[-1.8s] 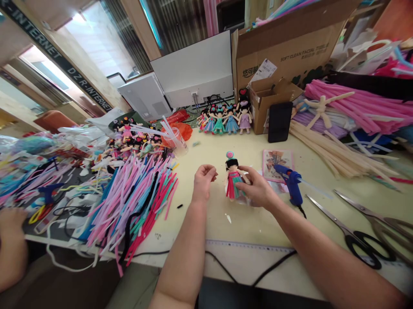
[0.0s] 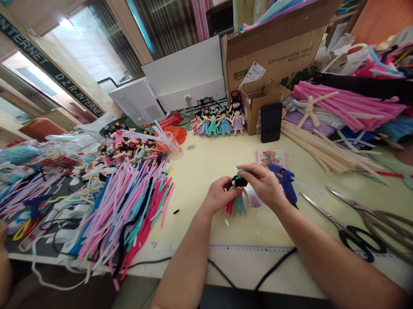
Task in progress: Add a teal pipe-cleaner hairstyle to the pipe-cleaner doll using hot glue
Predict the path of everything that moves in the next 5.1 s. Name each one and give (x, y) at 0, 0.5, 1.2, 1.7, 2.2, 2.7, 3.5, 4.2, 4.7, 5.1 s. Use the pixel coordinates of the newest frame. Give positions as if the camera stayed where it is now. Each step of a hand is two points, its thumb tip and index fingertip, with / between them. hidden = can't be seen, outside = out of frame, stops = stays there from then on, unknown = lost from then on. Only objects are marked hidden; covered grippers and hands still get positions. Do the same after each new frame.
pipe-cleaner doll with red and teal skirt: (237, 191) (237, 191) (237, 192) (231, 186) (228, 185) (228, 185) (229, 184) (229, 184) (225, 183) (222, 184)
left hand: (242, 191)/(237, 189) (242, 190)/(237, 189) (242, 190)/(237, 188) (234, 182)/(231, 180) (232, 180)/(229, 178) (231, 180)/(229, 177) (232, 180)/(230, 176) (233, 180)/(230, 178) (228, 179)/(226, 178) (225, 176)/(223, 178)
right hand: (242, 172)/(237, 170) (241, 174)/(237, 169) (240, 173)/(238, 168) (243, 169)/(239, 166) (241, 173)/(242, 175) (244, 168)/(246, 174) (245, 171)/(247, 175) (248, 166)/(254, 177) (248, 182)/(257, 193) (281, 54)/(294, 57)

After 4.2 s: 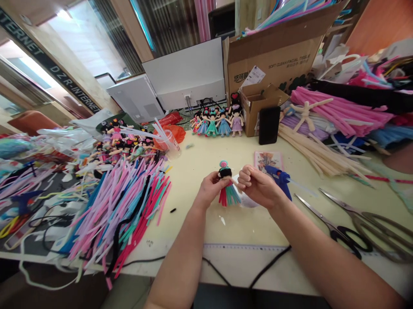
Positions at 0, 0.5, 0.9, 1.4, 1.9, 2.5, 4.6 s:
left hand: (231, 179)/(228, 178) (227, 178)/(224, 178) (223, 176)/(221, 178) stops
right hand: (247, 166)/(252, 177) (248, 180)/(256, 191) (281, 58)/(294, 62) (254, 76)/(257, 74) (255, 76)/(255, 79) (250, 90)/(255, 87) unknown

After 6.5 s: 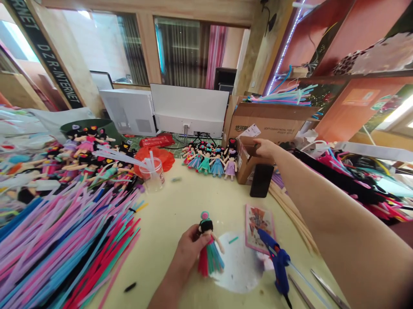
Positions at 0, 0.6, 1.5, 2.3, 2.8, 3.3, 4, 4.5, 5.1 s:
pipe-cleaner doll with red and teal skirt: (208, 243) (208, 252) (209, 255) (212, 251) (213, 247) (213, 247) (213, 248) (213, 249) (216, 257)
left hand: (211, 234)/(209, 233) (215, 242)/(209, 240) (215, 245)/(210, 241) (216, 242)/(212, 238) (216, 241)/(213, 237) (218, 241)/(214, 236) (218, 241)/(214, 235) (217, 242)/(209, 241) (228, 257)/(231, 255)
right hand: (255, 149)/(251, 141) (299, 195)/(279, 184) outside/(235, 269) outside/(227, 250) (238, 272)/(227, 241) (238, 275)/(228, 240) (239, 270)/(231, 245) (236, 256)/(232, 246) (233, 255)/(231, 240)

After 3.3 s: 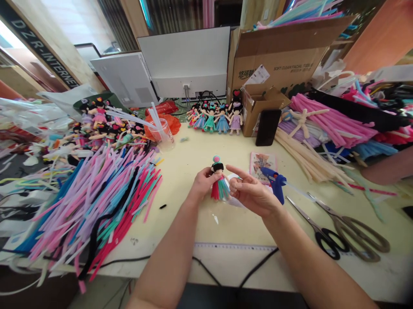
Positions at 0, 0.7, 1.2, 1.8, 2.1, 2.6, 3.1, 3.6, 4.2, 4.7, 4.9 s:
left hand: (222, 173)/(219, 173) (222, 174)/(220, 172) (222, 176)/(216, 178) (230, 180)/(233, 180) (228, 180)/(233, 183) (224, 176)/(228, 179) (227, 181)/(229, 185) (215, 177)/(214, 182) (225, 176)/(227, 182) (228, 181)/(230, 182) (226, 183)/(229, 186)
right hand: (236, 185)/(229, 167) (237, 184)/(231, 170) (236, 177)/(233, 173) (233, 177)/(233, 171) (230, 178)/(232, 171) (231, 176)/(231, 172) (228, 179)/(230, 174) (238, 172)/(238, 180) (236, 175)/(238, 183) (227, 180)/(234, 184) (227, 180)/(236, 184)

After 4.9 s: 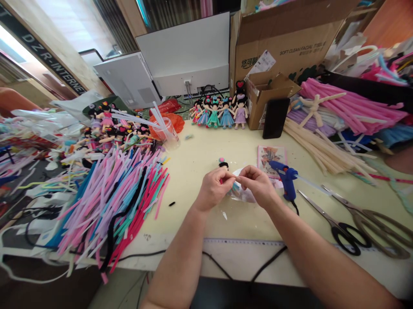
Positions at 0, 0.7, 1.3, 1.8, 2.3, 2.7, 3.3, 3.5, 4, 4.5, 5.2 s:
pipe-cleaner doll with red and teal skirt: (226, 177) (226, 177) (226, 177) (226, 177) (226, 177) (226, 177) (226, 177) (227, 170) (232, 169) (235, 171) (237, 168)
left hand: (232, 179)/(235, 181) (223, 170)/(225, 174) (232, 172)/(232, 176) (232, 139)/(230, 150) (269, 73)/(270, 72) (245, 105)/(247, 101) (226, 177)/(221, 182) (226, 169)/(222, 172) (238, 171)/(234, 166) (239, 172)/(236, 167) (230, 166)/(225, 169)
right hand: (234, 176)/(243, 179) (242, 169)/(239, 174) (239, 171)/(232, 172) (252, 159)/(245, 164) (245, 160)/(238, 166) (246, 162)/(239, 166) (234, 179)/(231, 172) (238, 173)/(236, 164) (240, 168)/(240, 161) (239, 169)/(236, 166) (244, 164)/(243, 163)

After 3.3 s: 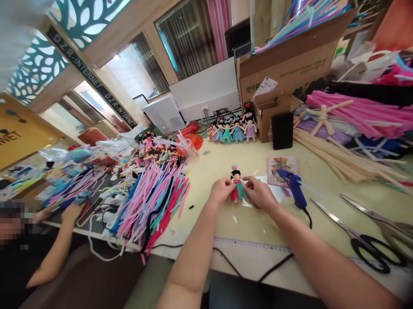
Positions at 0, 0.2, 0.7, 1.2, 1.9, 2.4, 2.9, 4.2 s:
pipe-cleaner doll with red and teal skirt: (237, 185) (236, 178) (239, 177) (243, 178) (244, 176) (242, 174) (239, 172) (238, 184)
left hand: (236, 185)/(232, 189) (235, 177)/(232, 180) (243, 178)/(242, 174) (244, 179)/(243, 175) (237, 174)/(234, 177) (234, 171)/(233, 179) (232, 170)/(232, 175) (238, 181)/(231, 171)
right hand: (243, 186)/(241, 180) (245, 180)/(245, 173) (246, 176)/(247, 170) (244, 176)/(243, 174) (248, 172)/(249, 172) (247, 172)/(249, 172) (248, 172)/(247, 175) (245, 184)/(244, 182)

